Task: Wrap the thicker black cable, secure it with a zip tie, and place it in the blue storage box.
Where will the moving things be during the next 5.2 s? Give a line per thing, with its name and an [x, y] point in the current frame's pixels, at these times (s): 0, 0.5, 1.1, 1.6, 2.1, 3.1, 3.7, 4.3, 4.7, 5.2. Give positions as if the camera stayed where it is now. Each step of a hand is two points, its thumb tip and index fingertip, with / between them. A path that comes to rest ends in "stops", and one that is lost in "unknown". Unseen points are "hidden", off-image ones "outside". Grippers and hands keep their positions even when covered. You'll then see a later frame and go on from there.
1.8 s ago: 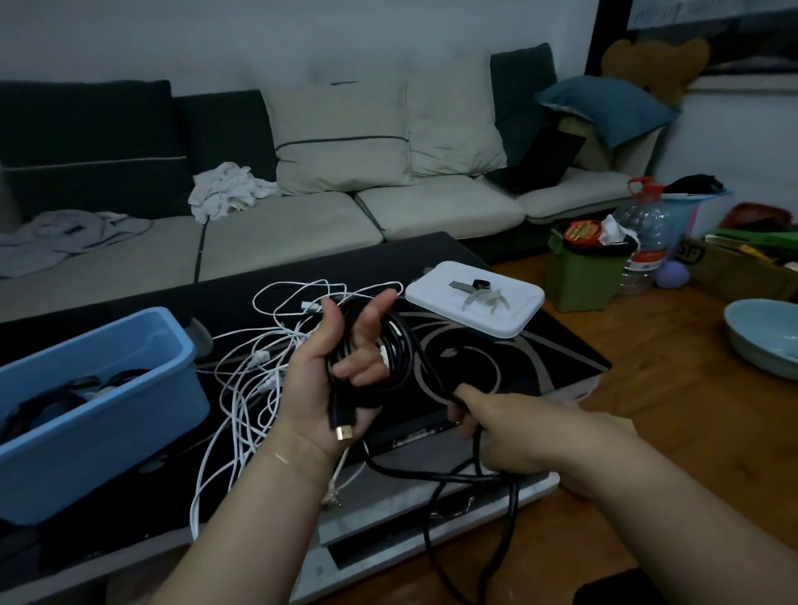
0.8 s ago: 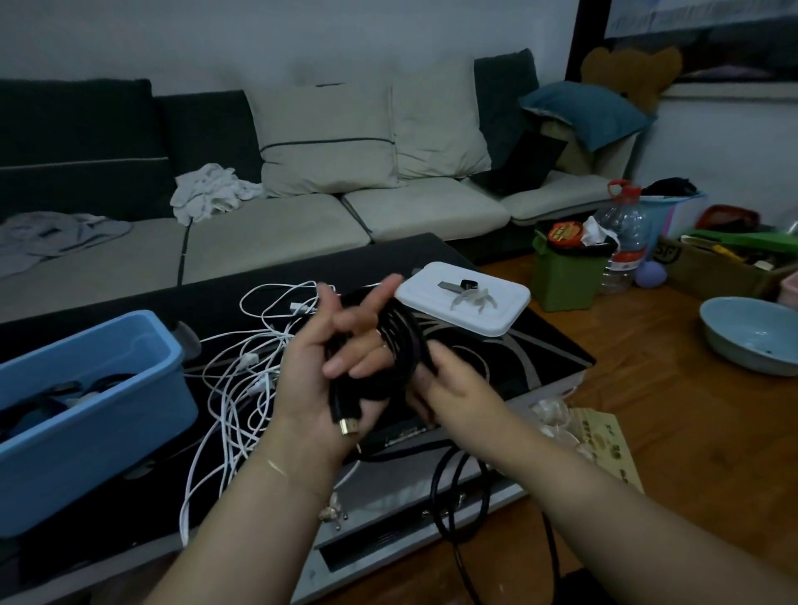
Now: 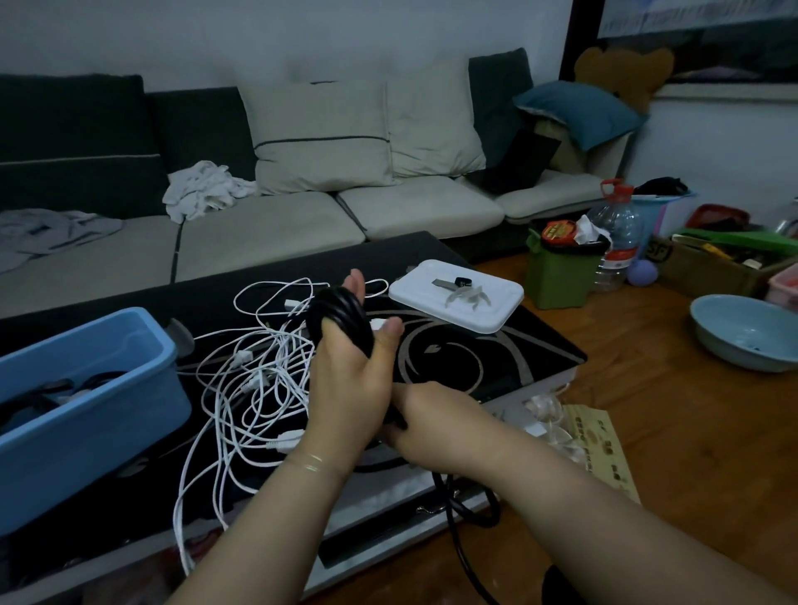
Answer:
thick black HDMI cable: [349, 327] [363, 339] [381, 392] [371, 378] [378, 405] [373, 405] [348, 358] [298, 352] [317, 370] [321, 378]
left hand: [396, 310]/[356, 274] [418, 361]/[373, 360] [425, 454]/[379, 414] [377, 405]/[385, 390] [399, 424]/[396, 428] [373, 385]/[386, 402] [295, 297]/[319, 335] [258, 296]/[289, 315] [298, 316]/[327, 344] [286, 323]/[326, 358]
right hand: [373, 420]/[374, 402] [390, 411]/[400, 410] [428, 408]/[428, 377] [462, 453]/[453, 399] [444, 470]/[452, 437] [435, 388]/[421, 358] [479, 337]/[464, 390] [415, 448]/[431, 428] [399, 376]/[402, 376] [426, 332]/[423, 364]

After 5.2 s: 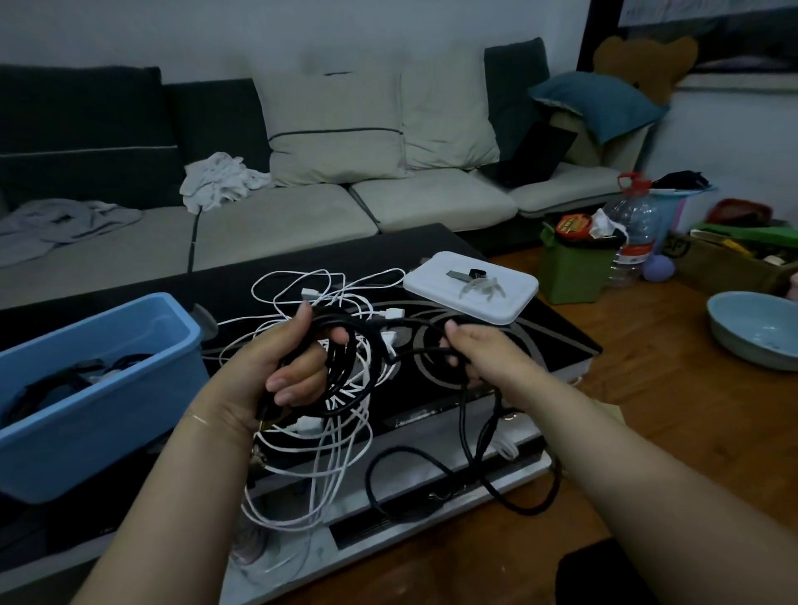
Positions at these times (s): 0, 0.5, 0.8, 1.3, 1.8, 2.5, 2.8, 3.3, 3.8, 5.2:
thick black HDMI cable: [343, 362] [376, 369] [396, 370] [405, 387] [366, 366] [339, 341] [340, 332] [341, 356] [368, 395] [354, 376]
left hand: [314, 305]/[350, 341] [353, 306]/[357, 355] [368, 297]/[386, 348] [405, 340]/[448, 332] [355, 294]/[372, 281] [352, 293]/[364, 283] [391, 325]/[362, 290] [384, 366]/[365, 354] [415, 422]/[392, 442] [346, 330]/[389, 315]
right hand: [443, 320]/[440, 351] [459, 350]/[462, 371] [421, 361]/[408, 355] [435, 331]/[401, 368] [405, 338]/[364, 429] [373, 420]/[365, 395] [368, 417]/[359, 403] [361, 425]/[363, 423] [372, 424]/[391, 384] [393, 408]/[375, 365]

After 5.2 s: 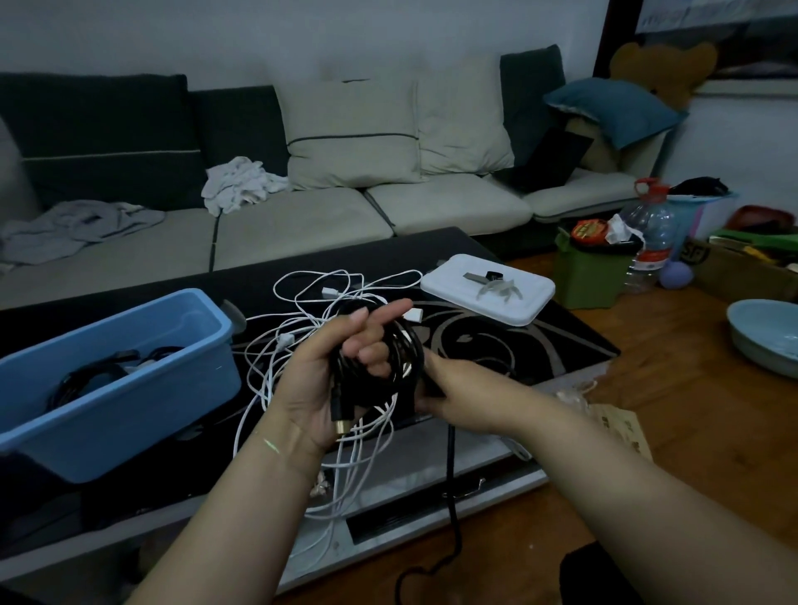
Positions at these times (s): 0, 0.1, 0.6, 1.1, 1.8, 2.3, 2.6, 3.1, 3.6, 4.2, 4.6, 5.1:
thick black HDMI cable: [380, 368] [376, 371] [348, 349] [346, 325] [423, 405] [394, 391] [404, 391] [413, 397] [448, 392] [452, 387] [415, 338] [387, 347]
left hand: [381, 320]/[416, 310] [370, 297]/[403, 305] [343, 283]/[368, 282] [411, 341]/[357, 291] [455, 462]/[432, 435] [423, 379]/[373, 410] [431, 355]/[408, 386] [460, 436]/[429, 431] [470, 353]/[477, 396] [457, 329]/[499, 366] [393, 258]/[424, 300] [406, 290]/[411, 296]
right hand: [415, 401]/[398, 360] [408, 408]/[395, 361] [418, 463]/[408, 447] [377, 449]/[402, 445] [439, 415]/[471, 402] [467, 361]/[499, 380] [486, 286]/[430, 339] [459, 348]/[441, 349] [464, 304]/[457, 309] [463, 288]/[463, 290] [412, 360]/[409, 359] [402, 377]/[410, 388]

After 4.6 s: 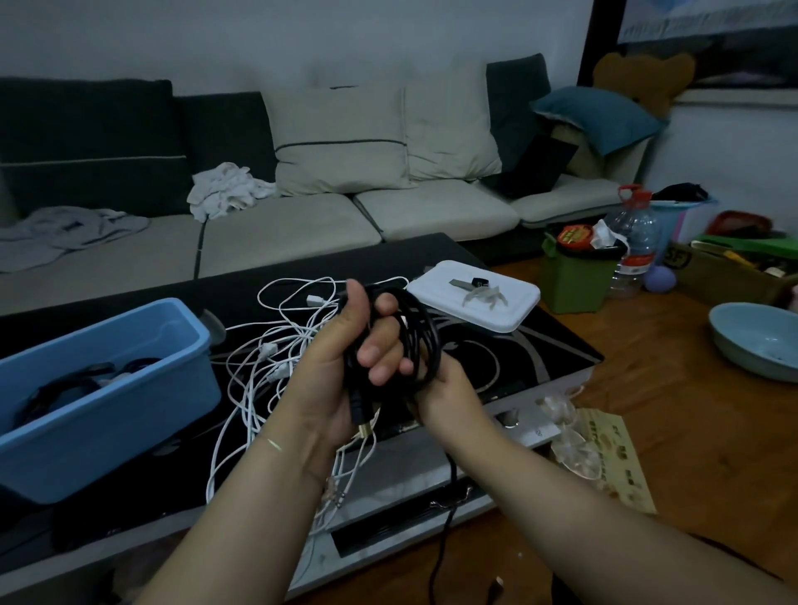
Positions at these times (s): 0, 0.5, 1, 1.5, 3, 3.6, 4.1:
thick black HDMI cable: [393, 349] [364, 358] [363, 331] [367, 343] [432, 394] [375, 347] [336, 342]
left hand: [365, 270]/[399, 311] [382, 301]/[388, 307] [406, 300]/[413, 330] [418, 347]/[380, 355] [456, 355]/[489, 358] [312, 274]/[395, 279] [353, 280]/[370, 301]
right hand: [392, 370]/[389, 370] [382, 388]/[390, 399] [392, 413]/[414, 417] [415, 426]/[434, 426] [421, 358]/[419, 362] [397, 342]/[407, 372] [381, 398]/[383, 396]

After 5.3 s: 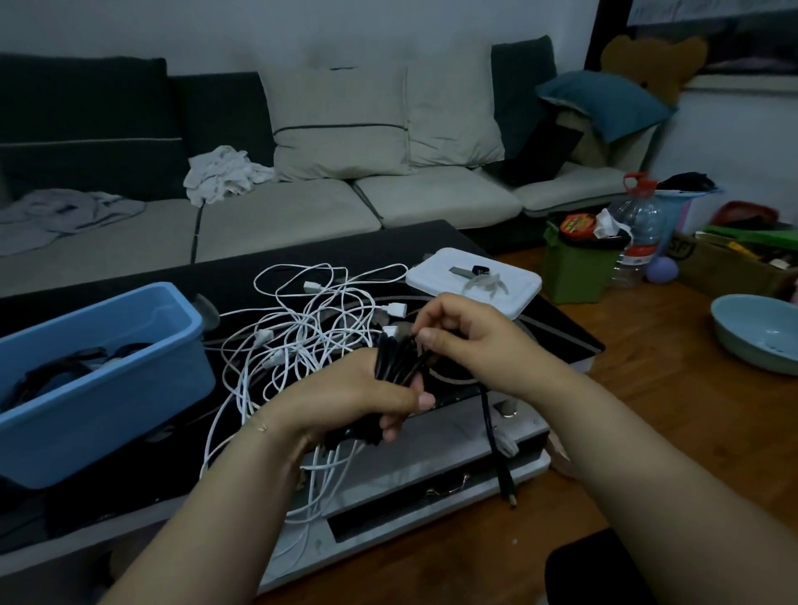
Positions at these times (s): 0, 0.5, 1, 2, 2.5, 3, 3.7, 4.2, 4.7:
thick black HDMI cable: [391, 374] [385, 367] [377, 367] [389, 398] [393, 403] [419, 400] [419, 368] [408, 329] [388, 324]
left hand: [430, 402]/[412, 406] [404, 315]/[420, 340] [408, 312]/[412, 306] [412, 323]/[437, 380] [403, 324]/[439, 399] [388, 294]/[464, 355] [398, 288]/[427, 367] [417, 293]/[417, 327] [388, 282]/[390, 286]
right hand: [414, 336]/[414, 334] [417, 329]/[414, 342] [397, 401]/[385, 356] [379, 435]/[425, 378] [397, 380]/[436, 365] [390, 350]/[401, 321] [402, 303]/[420, 321] [424, 278]/[424, 302] [434, 251]/[406, 274]

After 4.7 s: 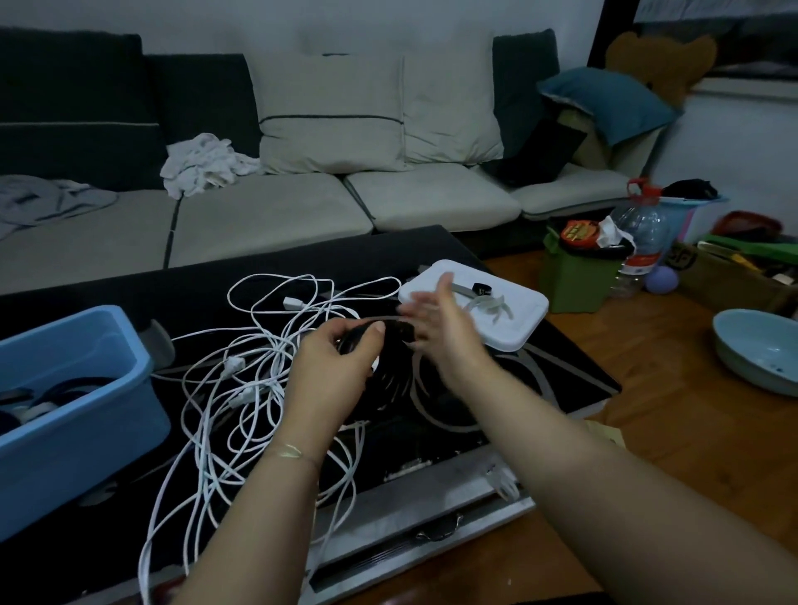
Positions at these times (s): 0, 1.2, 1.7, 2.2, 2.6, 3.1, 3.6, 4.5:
thick black HDMI cable: [378, 372] [406, 367] [399, 369] [400, 369] [398, 370] [398, 378] [384, 386] [388, 401]
pale grey cable tie: [483, 303] [488, 284] [419, 342] [414, 332] [414, 340] [427, 356] [403, 361] [389, 391]
curled pale grey cable tie: [497, 307] [498, 324] [461, 367] [462, 349] [463, 340] [449, 288] [503, 329] [503, 329]
left hand: [378, 321]/[381, 324] [402, 318]/[398, 322] [408, 322]/[408, 318] [377, 315]/[394, 318] [383, 317]/[388, 314] [393, 326]/[404, 333] [376, 332]/[383, 333] [382, 353]/[358, 357]
right hand: [434, 279]/[401, 303] [480, 295]/[467, 297] [412, 341]/[423, 352] [446, 296]/[453, 315] [461, 296]/[462, 306] [458, 285]/[482, 289] [384, 325]/[407, 353] [387, 384]/[395, 410]

